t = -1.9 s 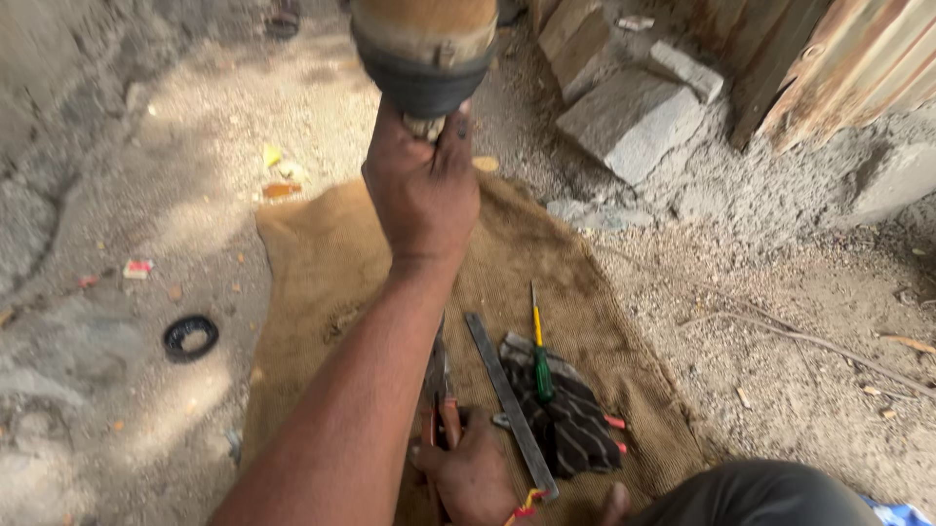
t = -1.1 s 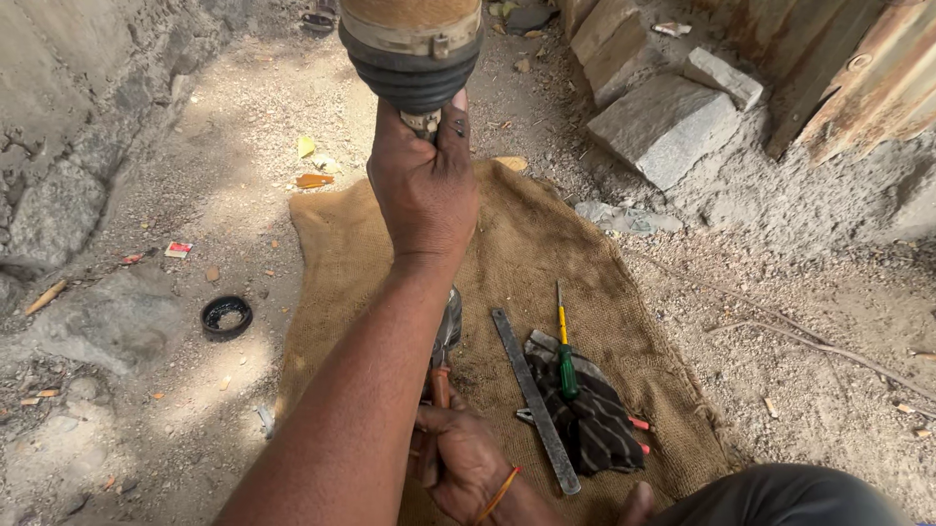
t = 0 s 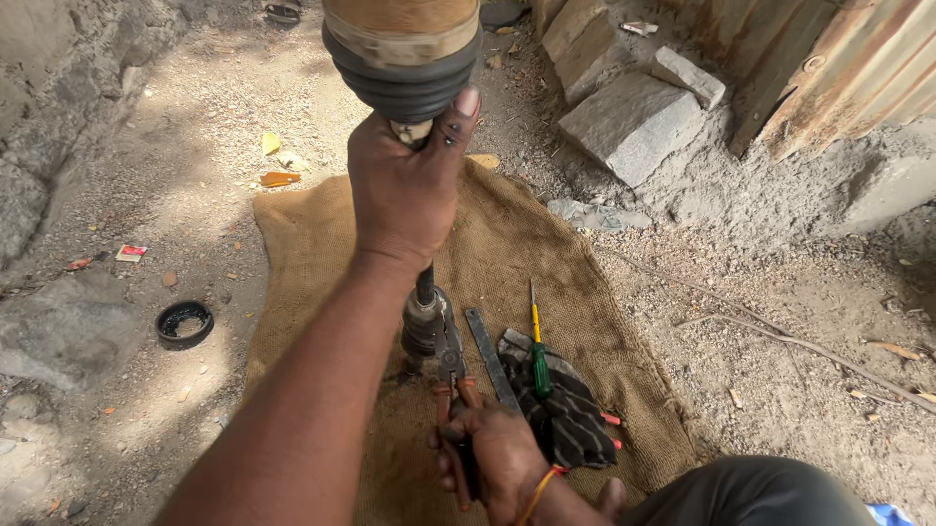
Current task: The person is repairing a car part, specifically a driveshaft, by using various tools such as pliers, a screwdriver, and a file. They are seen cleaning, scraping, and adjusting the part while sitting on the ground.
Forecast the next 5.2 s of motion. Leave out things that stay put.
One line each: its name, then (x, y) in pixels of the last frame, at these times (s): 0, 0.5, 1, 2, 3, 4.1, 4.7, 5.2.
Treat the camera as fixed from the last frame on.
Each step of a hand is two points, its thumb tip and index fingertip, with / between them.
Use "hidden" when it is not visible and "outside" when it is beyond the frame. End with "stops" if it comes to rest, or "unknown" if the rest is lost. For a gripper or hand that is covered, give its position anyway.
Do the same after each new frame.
driveshaft with rubber boots: (414, 137) (361, 168) (334, 194) (400, 161) (460, 191) (114, 361) (192, 374) (110, 359)
brown-handled pliers: (455, 383) (489, 406) (449, 423) (471, 420) (556, 379) (420, 428) (390, 381) (360, 453)
short metal clamp strip: hidden hidden (413, 354) (421, 348) (490, 312) (587, 322) stops
left hand: (473, 98)/(467, 131) (403, 117)/(391, 158) (382, 155)/(359, 209) (446, 126)/(429, 175) (503, 158)/(471, 201) (80, 310)/(123, 366) (41, 318)/(98, 378) (81, 301)/(122, 332)
right hand: (454, 424)/(445, 411) (486, 457)/(460, 424) (460, 491)/(456, 486) (463, 490)/(444, 477) (493, 436)/(483, 406) (466, 478)/(465, 466) (461, 443)/(462, 422) (453, 496)/(459, 452)

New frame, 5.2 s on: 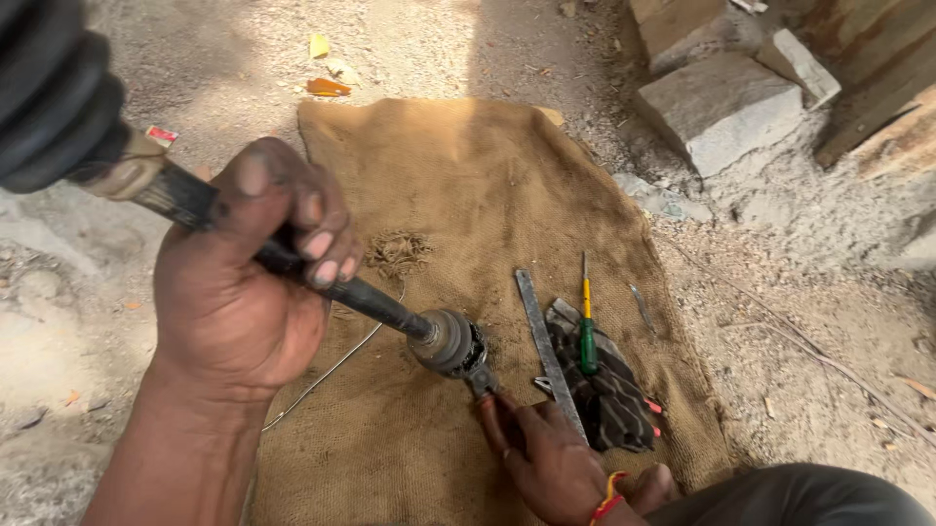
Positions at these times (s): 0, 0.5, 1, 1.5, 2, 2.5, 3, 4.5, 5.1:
driveshaft with rubber boots: (271, 251) (453, 195) (493, 202) (539, 189) (570, 155) (559, 153) (567, 100) (533, 94) (530, 95)
flat hacksaw blade: (548, 358) (548, 358) (547, 347) (556, 316) (540, 278) (527, 281) (525, 273) (514, 281) (509, 261)
left hand: (254, 170)/(280, 221) (487, 30)/(434, 93) (543, 7)/(501, 86) outside/(567, 53) outside/(604, 48) (638, 3)/(592, 59) (617, 58)/(581, 109) (582, 52)/(557, 100) (590, 63)/(555, 109)
right hand: (508, 453)/(512, 410) (505, 496)/(504, 444) (555, 416)/(570, 377) (570, 360)/(569, 345) (561, 346)/(576, 283) (543, 366)/(560, 304) (545, 345)/(561, 281) (530, 367)/(551, 297) (545, 323)/(531, 263)

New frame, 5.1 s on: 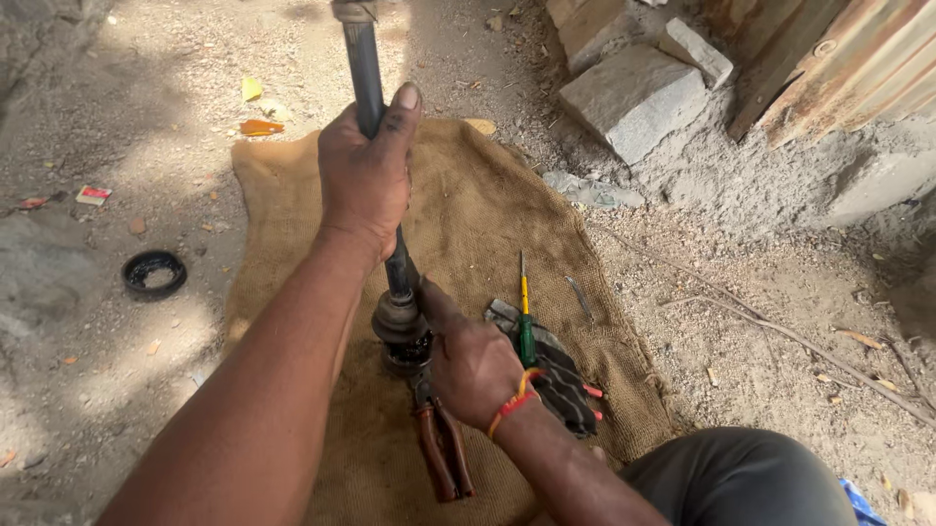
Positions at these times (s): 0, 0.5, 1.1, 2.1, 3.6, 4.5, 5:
driveshaft with rubber boots: (373, 131) (380, 172) (383, 154) (412, 264) (403, 274) (391, 278) (384, 272)
flat hacksaw blade: (414, 278) (426, 309) (430, 302) (497, 287) (437, 334) (388, 313) (379, 309)
left hand: (414, 98)/(406, 139) (443, 219)/(409, 196) (436, 330)/(410, 244) (408, 291)/(409, 310) (398, 336)/(401, 329) (387, 339)/(386, 334) (381, 334)/(379, 334)
right hand: (441, 333)/(424, 278) (445, 399)/(457, 333) (446, 401)/(451, 335) (500, 355)/(515, 303) (453, 374)/(457, 326) (410, 345)/(400, 306) (399, 343)/(388, 304)

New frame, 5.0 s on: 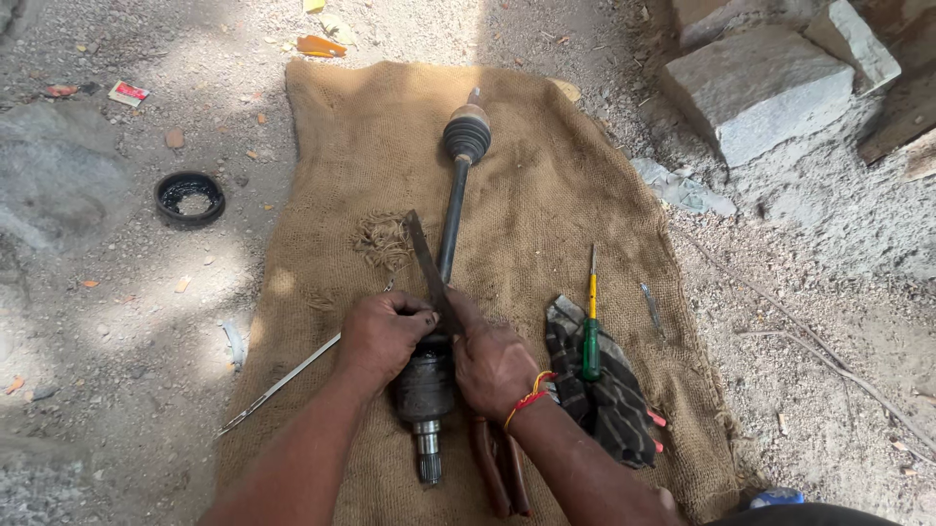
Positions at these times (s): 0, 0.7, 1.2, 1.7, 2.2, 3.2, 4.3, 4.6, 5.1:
flat hacksaw blade: (439, 292) (439, 296) (438, 297) (450, 331) (457, 352) (435, 301) (458, 351) (463, 355) (437, 315)
right hand: (457, 336)/(449, 287) (462, 348)/(452, 291) (463, 335)/(453, 287) (467, 379)/(457, 324) (478, 412)/(477, 350) (463, 344)/(448, 295) (481, 416)/(475, 352) (487, 414)/(480, 354) (477, 365)/(457, 312)

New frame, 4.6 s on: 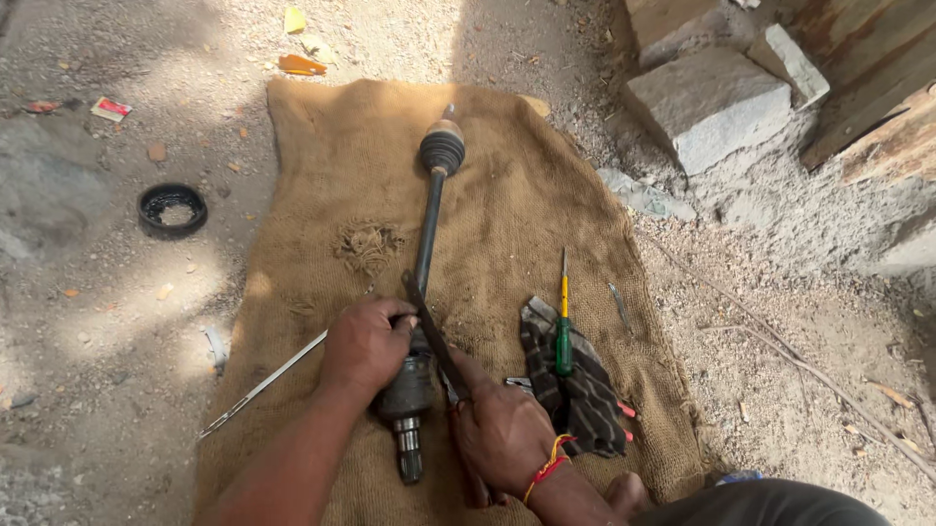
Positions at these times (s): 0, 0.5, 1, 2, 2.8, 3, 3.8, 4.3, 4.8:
flat hacksaw blade: (442, 351) (417, 314) (437, 355) (406, 291) (552, 334) (562, 352) (587, 301) (461, 355) (451, 345)
right hand: (466, 405)/(458, 349) (456, 360)/(436, 311) (461, 402)/(451, 341) (436, 349)/(422, 296) (549, 375)/(554, 293) (569, 356)/(549, 327) (562, 326)/(547, 326) (479, 390)/(478, 323) (469, 375)/(454, 320)

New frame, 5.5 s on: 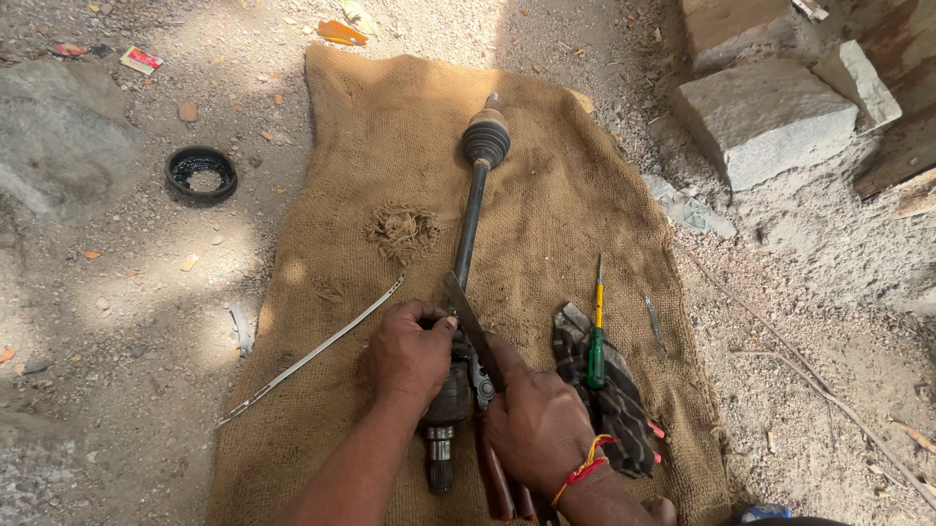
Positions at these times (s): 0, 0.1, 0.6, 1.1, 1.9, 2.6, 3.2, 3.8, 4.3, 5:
flat hacksaw blade: (487, 358) (486, 359) (454, 306) (443, 303) (453, 307) (478, 322) (457, 302) (481, 353) (481, 353) (485, 338)
dark striped rag: (613, 399) (613, 399) (613, 399) (613, 399) (613, 399) (613, 399) (613, 399) (618, 442) (607, 400) (530, 361)
right hand: (505, 398)/(497, 331) (503, 393)/(488, 329) (481, 346)/(462, 300) (469, 352)/(458, 307) (487, 374)/(465, 316) (517, 391)/(501, 329) (471, 356)/(458, 300) (522, 351)/(509, 318) (608, 359)/(600, 370) (506, 394)/(510, 347)

